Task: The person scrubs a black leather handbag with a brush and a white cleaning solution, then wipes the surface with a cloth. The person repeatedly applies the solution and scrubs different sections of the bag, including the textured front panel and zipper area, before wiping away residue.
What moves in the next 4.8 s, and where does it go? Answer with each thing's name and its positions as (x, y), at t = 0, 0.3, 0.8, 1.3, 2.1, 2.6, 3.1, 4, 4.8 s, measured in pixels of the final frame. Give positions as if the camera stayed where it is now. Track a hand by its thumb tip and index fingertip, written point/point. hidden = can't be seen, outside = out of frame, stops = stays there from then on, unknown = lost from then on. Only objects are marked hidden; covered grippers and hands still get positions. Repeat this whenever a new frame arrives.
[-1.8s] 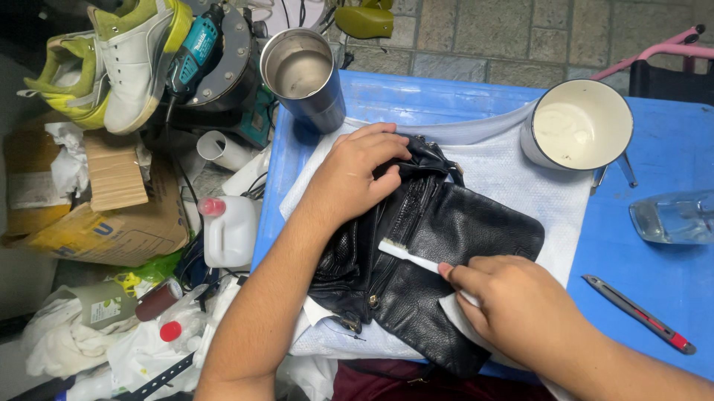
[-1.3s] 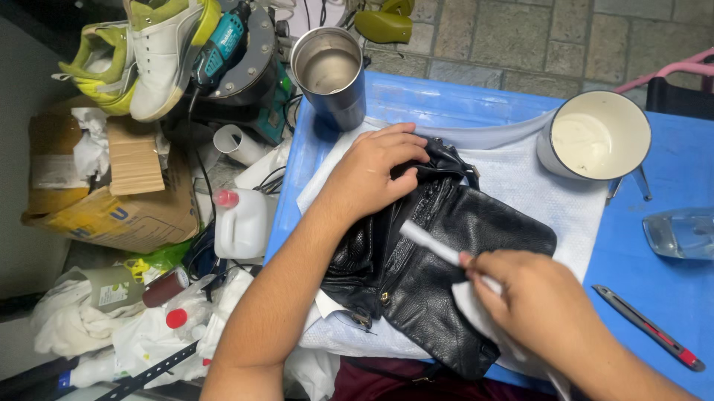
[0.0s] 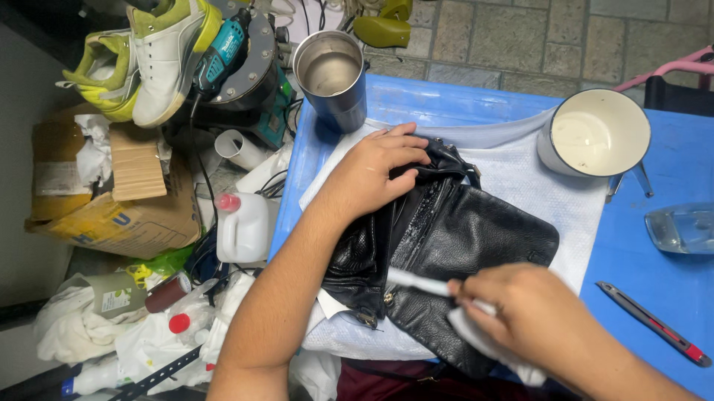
white toothbrush: (442, 288) (435, 302) (470, 228) (484, 200) (479, 205) (481, 198) (475, 207) (436, 311) (489, 204)
small white wiping cloth: (482, 338) (463, 355) (511, 299) (515, 283) (511, 291) (508, 298) (502, 310) (470, 362) (523, 304)
left hand: (412, 174)/(421, 160) (412, 174)/(423, 160) (415, 173)/(425, 158) (419, 175)/(431, 159) (389, 195)/(399, 166) (411, 182)/(422, 153) (411, 181)/(423, 155) stops
right hand: (462, 305)/(462, 296) (446, 312)/(442, 294) (483, 257)/(486, 243) (498, 228)/(516, 237) (492, 232)/(502, 236) (498, 226)/(506, 230) (494, 247)/(484, 219) (443, 329)/(440, 318) (491, 228)/(508, 235)

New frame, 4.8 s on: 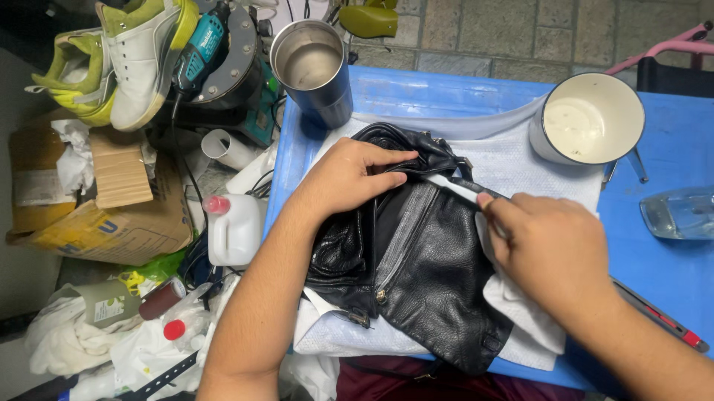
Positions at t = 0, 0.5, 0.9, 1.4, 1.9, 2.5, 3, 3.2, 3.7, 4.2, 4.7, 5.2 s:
black leather handbag: (422, 245) (420, 243) (419, 241) (416, 241) (414, 237) (414, 239) (422, 240) (416, 241) (412, 239) (411, 242) (406, 239) (402, 241)
white toothbrush: (477, 199) (438, 253) (430, 280) (429, 299) (448, 242) (543, 187) (542, 196) stops
small white wiping cloth: (515, 299) (494, 346) (479, 354) (465, 356) (504, 329) (573, 271) (568, 270) (536, 264) (431, 215) (394, 268) (377, 300) (428, 219)
right hand: (481, 223)/(498, 229) (452, 266)/(443, 255) (449, 290)/(448, 283) (448, 298)/(449, 291) (458, 275)/(456, 265) (576, 221)/(613, 210) (565, 290)/(587, 251) (541, 277)/(562, 249) (433, 219)/(428, 176) (401, 273)/(390, 230) (382, 299)/(378, 278) (394, 255)/(386, 214)

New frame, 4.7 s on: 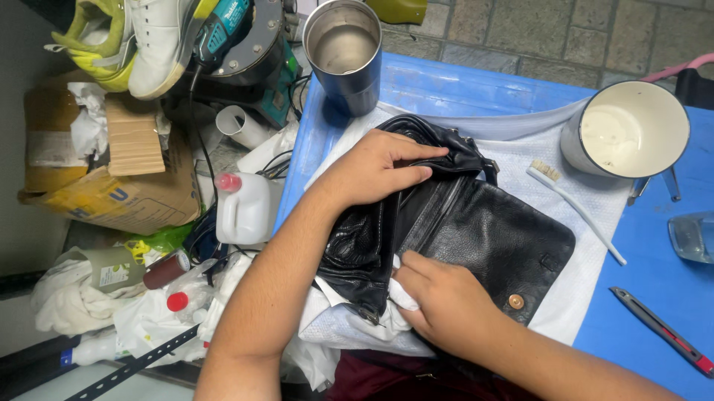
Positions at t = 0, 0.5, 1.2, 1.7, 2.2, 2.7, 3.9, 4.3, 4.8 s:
small white wiping cloth: (398, 299) (461, 221) (435, 268) (420, 302) (428, 235) (451, 220) (508, 292) (498, 297) (589, 297)
left hand: (427, 176)/(447, 153) (425, 176)/(446, 153) (427, 178)/(448, 155) (426, 178)/(447, 156) (429, 180)/(451, 156) (427, 180)/(448, 157) (440, 230)/(444, 155) (424, 218)/(443, 159) (412, 199)/(451, 160)
right hand: (404, 297)/(401, 276) (420, 254)/(417, 212) (429, 290)/(403, 262) (409, 323)/(395, 285) (440, 262)/(432, 219) (473, 236)/(469, 196) (498, 290)/(503, 264) (489, 305)/(495, 275) (614, 272)/(625, 270)

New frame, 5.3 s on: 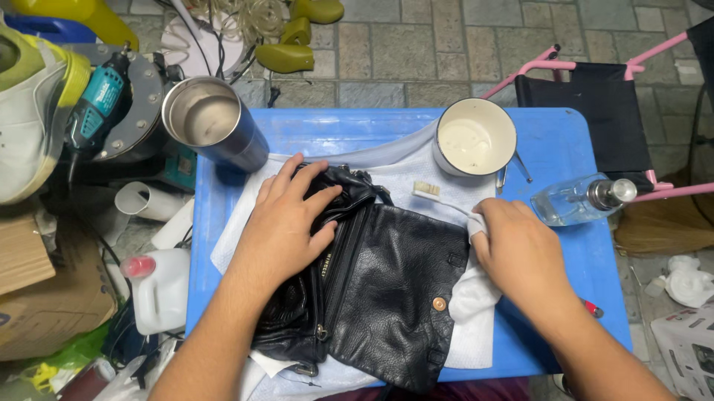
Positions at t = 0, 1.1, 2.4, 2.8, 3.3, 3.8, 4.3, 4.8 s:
white toothbrush: (460, 209) (507, 137) (370, 257) (353, 314) (361, 271) (360, 338) (351, 357) (366, 296)
small white wiping cloth: (474, 284) (553, 232) (445, 352) (385, 342) (427, 358) (391, 371) (399, 381) (437, 371)
left hand: (333, 229)/(337, 188) (335, 219)/(344, 189) (326, 216)/(337, 188) stops
right hand: (480, 230)/(484, 215) (539, 171)/(520, 133) (403, 282)/(375, 252) (371, 321)/(345, 298) (382, 302)/(366, 274) (388, 349)/(361, 319) (374, 353)/(346, 337) (386, 314)/(362, 287)

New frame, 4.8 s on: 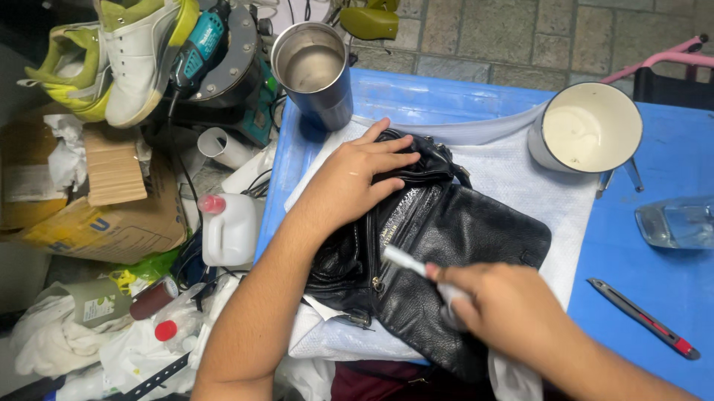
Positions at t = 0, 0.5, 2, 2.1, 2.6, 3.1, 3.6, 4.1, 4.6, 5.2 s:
white toothbrush: (433, 273) (462, 208) (427, 278) (462, 205) (446, 227) (544, 188) (530, 199) stops
small white wiping cloth: (496, 362) (499, 330) (504, 367) (501, 318) (498, 342) (572, 295) (482, 247) (548, 288) (458, 242) (426, 214)
right hand: (447, 295)/(424, 265) (466, 243)/(455, 212) (438, 289)/(413, 257) (466, 258)/(451, 224) (457, 262)/(441, 229) (562, 221)/(545, 190) (513, 210)/(547, 210) (543, 249)/(527, 224) (477, 272)/(482, 220) (426, 239)/(410, 201)

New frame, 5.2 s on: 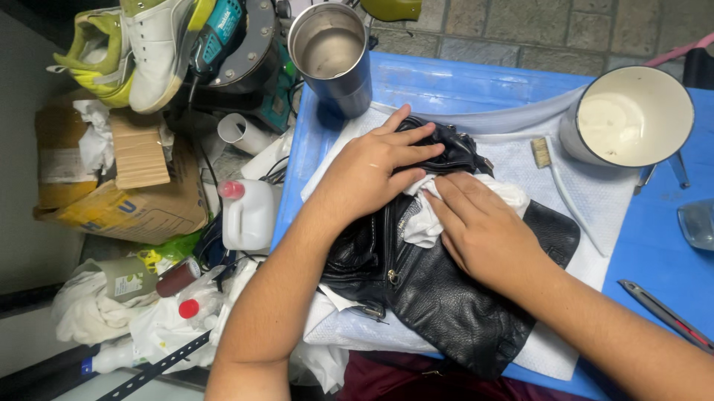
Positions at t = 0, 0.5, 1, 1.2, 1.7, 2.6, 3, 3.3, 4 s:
small white wiping cloth: (446, 209) (439, 205) (441, 207) (441, 222) (443, 194) (403, 269) (447, 197) (447, 196) (428, 261)
right hand: (444, 236)/(430, 196) (448, 229)/(429, 201) (454, 236)/(423, 211) (436, 263)/(411, 242) (456, 211)/(456, 185) (404, 289)/(402, 268) (421, 238)/(410, 201) (427, 228)/(416, 192) (438, 296)/(428, 291)

